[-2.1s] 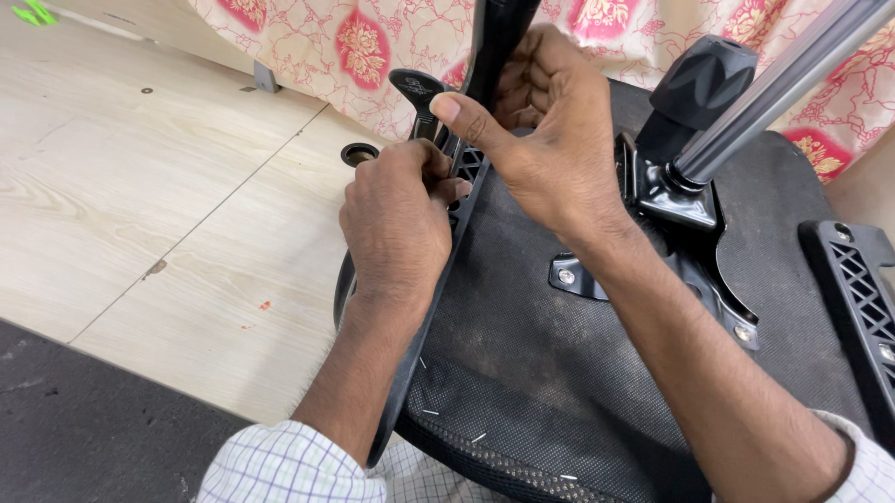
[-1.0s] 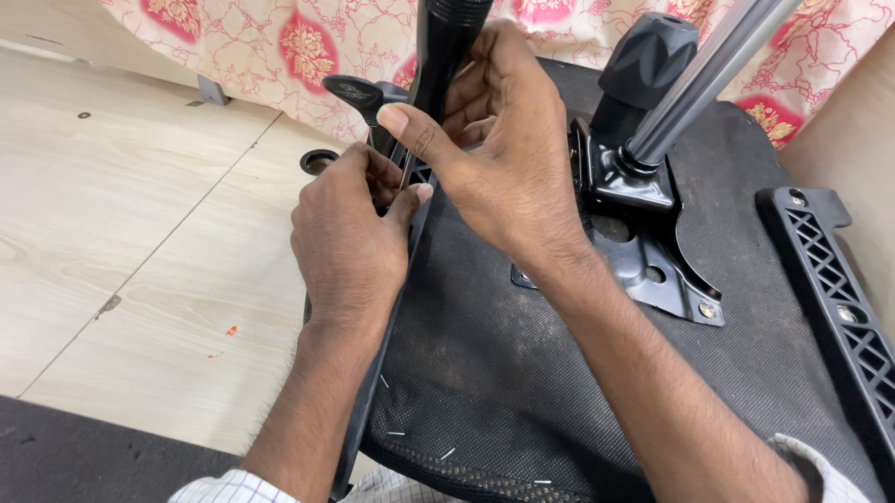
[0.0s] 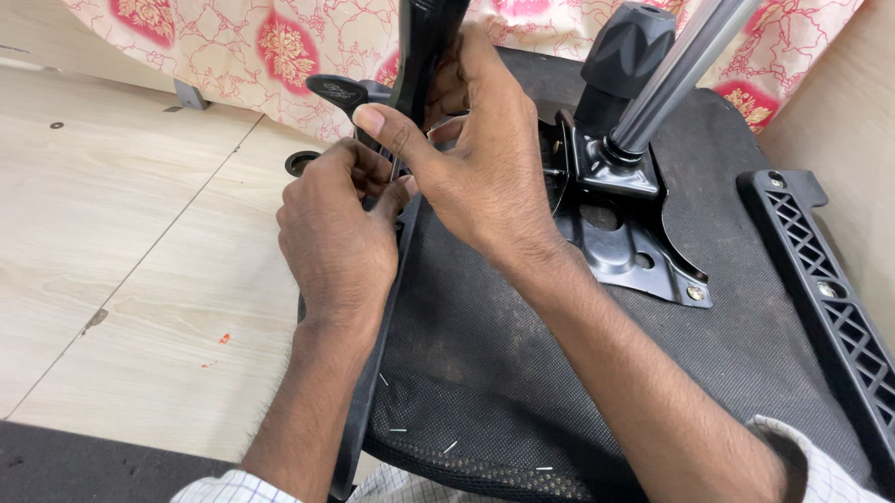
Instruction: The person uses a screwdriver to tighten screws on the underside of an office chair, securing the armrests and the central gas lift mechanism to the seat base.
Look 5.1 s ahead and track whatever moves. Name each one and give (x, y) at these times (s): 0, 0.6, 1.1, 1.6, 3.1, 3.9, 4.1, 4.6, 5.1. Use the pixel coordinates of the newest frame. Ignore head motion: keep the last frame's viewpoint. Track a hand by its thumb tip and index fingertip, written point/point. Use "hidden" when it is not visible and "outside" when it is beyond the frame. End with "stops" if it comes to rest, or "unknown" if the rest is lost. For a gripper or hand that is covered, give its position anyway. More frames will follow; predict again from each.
black-handled screwdriver: (414, 81) (423, 68) (416, 64) (427, 62) (398, 186) (365, 200) (367, 216) (333, 232) (425, 242)
left hand: (412, 186)/(390, 184) (401, 179)/(393, 182) (403, 184)/(389, 181) (395, 215)/(370, 177) (316, 372)/(322, 287) (362, 333)/(345, 342) (366, 331)/(347, 340) (371, 333)/(349, 334) (389, 339)/(353, 355)
right hand: (367, 112)/(414, 63) (390, 103)/(427, 54) (408, 89)/(415, 22) (397, 83)/(456, 12) (360, 231)/(560, 13) (298, 266)/(360, 127) (336, 277)/(355, 131) (295, 294)/(347, 159) (324, 285)/(416, 166)

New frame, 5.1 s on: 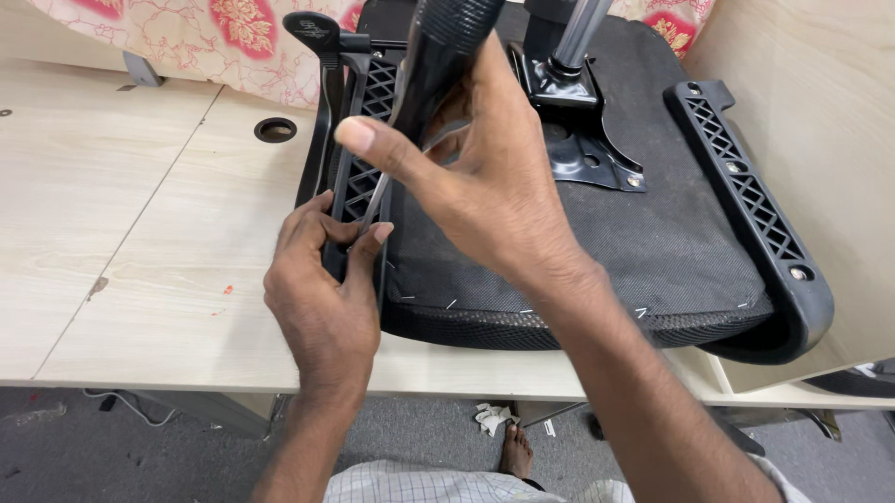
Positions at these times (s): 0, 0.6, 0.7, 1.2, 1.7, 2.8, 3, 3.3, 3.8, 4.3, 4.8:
black-handled screwdriver: (417, 105) (353, 110) (368, 110) (383, 118) (348, 120) (374, 105) (377, 100) (345, 124) (356, 124) (323, 131) (309, 136)
left hand: (390, 224)/(362, 243) (378, 232)/(362, 252) (379, 234)/(362, 249) (388, 229)/(360, 238) (377, 227)/(356, 243) (389, 250)/(344, 232) (377, 244)/(355, 245) (371, 240)/(353, 250) (374, 240)/(351, 253) (376, 244)/(350, 248) (372, 239)/(341, 249)
right hand: (348, 139)/(403, 49) (311, 159)/(354, 70) (304, 159)/(364, 80) (330, 161)/(368, 84) (307, 142)/(346, 47) (360, 112)/outside (359, 113)/outside (356, 145)/outside (324, 131)/outside (322, 155)/(355, 1) (280, 151)/(339, 44)

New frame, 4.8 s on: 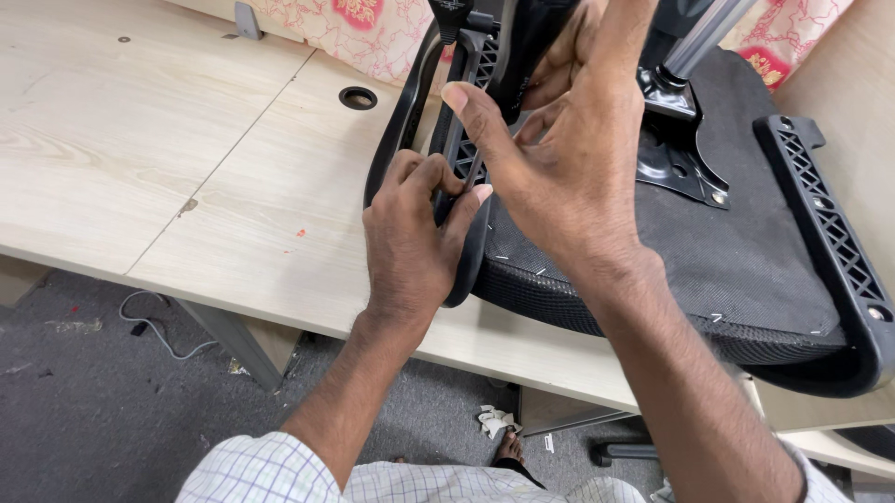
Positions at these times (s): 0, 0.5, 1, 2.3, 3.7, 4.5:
black-handled screwdriver: (510, 73) (513, 71) (521, 76) (513, 74) (537, 85) (546, 85)
right hand: (470, 84)/outside (497, 103)/(511, 3) (467, 88)/(541, 0) (482, 95)/(502, 18) (478, 104)/(534, 43) (493, 96)/(563, 30)

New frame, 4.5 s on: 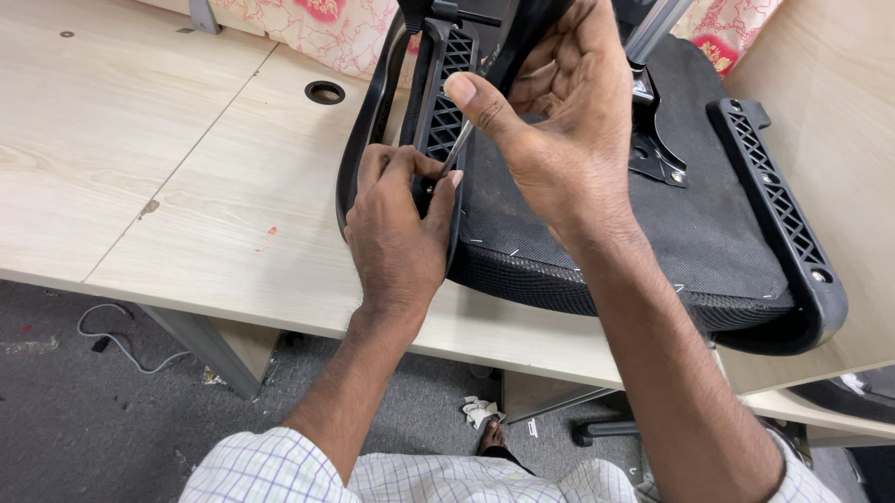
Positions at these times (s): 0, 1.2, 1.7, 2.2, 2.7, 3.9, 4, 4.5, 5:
black-handled screwdriver: (503, 67) (531, 67) (695, 27) (682, 25) (659, 23) (671, 24) (661, 26) (651, 35) (650, 28)
left hand: (458, 179)/(433, 177) (459, 183)/(434, 181) (557, 163)/(543, 143) (587, 144)/(579, 125) (586, 145)/(578, 133) stops
right hand: (454, 79)/(517, 13) (493, 68)/(532, 41) (687, 9)/outside (657, 31)/outside (632, 35)/outside (645, 29)/outside (627, 35)/outside (617, 33)/(633, 25) (625, 35)/(643, 11)

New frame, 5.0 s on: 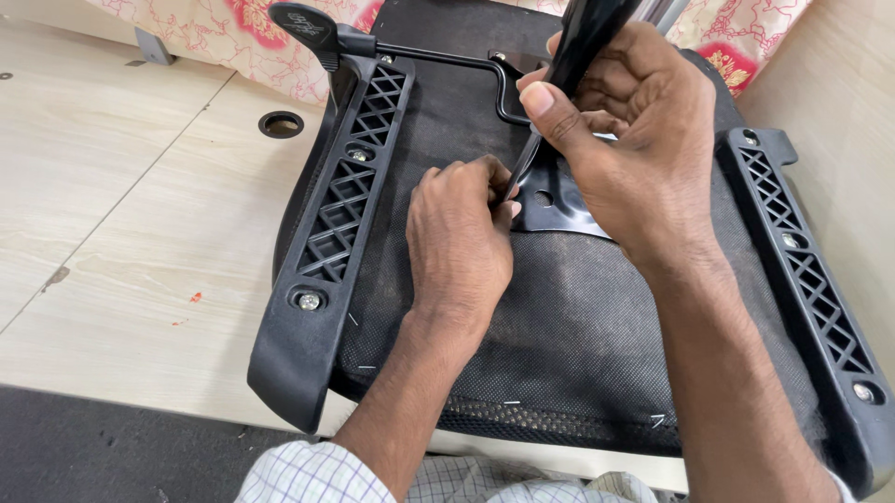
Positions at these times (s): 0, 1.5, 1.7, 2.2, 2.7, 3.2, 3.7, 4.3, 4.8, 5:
black-handled screwdriver: (565, 77) (560, 82) (569, 78) (573, 76) (583, 79) (565, 75) (569, 87) (565, 94) (582, 71) (641, 51)
left hand: (515, 205)/(507, 192) (523, 204)/(509, 188) (514, 194)/(508, 183) (516, 195)/(509, 189) (515, 202)/(509, 191) (511, 203)/(510, 185) (505, 196)/(508, 197) (514, 206)/(509, 196) (527, 204)/(517, 194) (556, 202)/(546, 193)
right hand: (527, 90)/(555, 51) (516, 91)/(585, 54) (536, 86)/(568, 34) (541, 93)/(585, 25) (541, 80)/(581, 41) (535, 83)/(584, 30) (528, 108)/(549, 35) (512, 98)/(552, 71) (548, 74)/(569, 43) (607, 55)/outside

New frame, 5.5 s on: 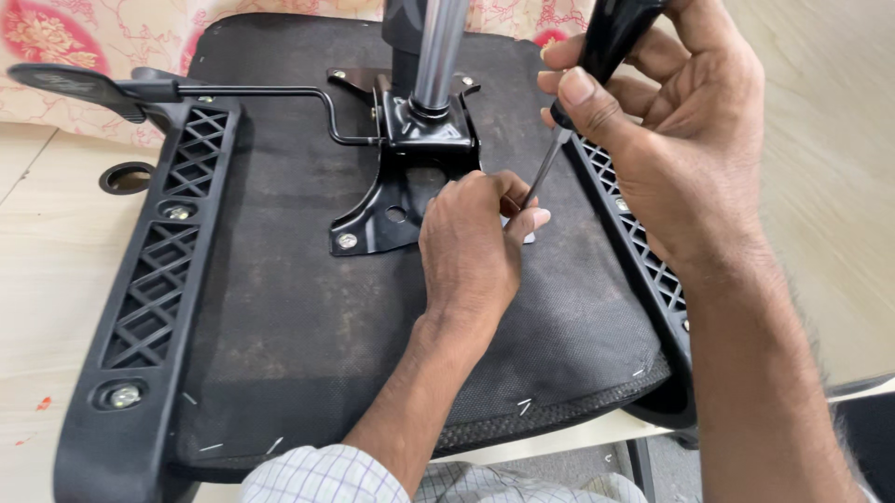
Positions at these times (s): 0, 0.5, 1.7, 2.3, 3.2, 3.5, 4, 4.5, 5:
black-handled screwdriver: (596, 67) (669, 85) (651, 114) (651, 107) (640, 108) (635, 106) (633, 108) (632, 105) (622, 97)
left hand: (549, 223)/(525, 216) (569, 231)/(552, 213) (580, 212)/(556, 209) (574, 209)/(553, 210) (567, 208)/(558, 206) (566, 203)/(558, 206) (567, 201)/(561, 199) (590, 204)/(565, 213) (582, 201)/(568, 204)
right hand: (566, 79)/outside (633, 101)/(677, 28) (600, 118)/(677, 65) (624, 122)/(663, 55) (614, 116)/(648, 63) (611, 118)/(641, 56) (596, 118)/(660, 86) (595, 113)/(672, 105) (596, 111)/(646, 53)

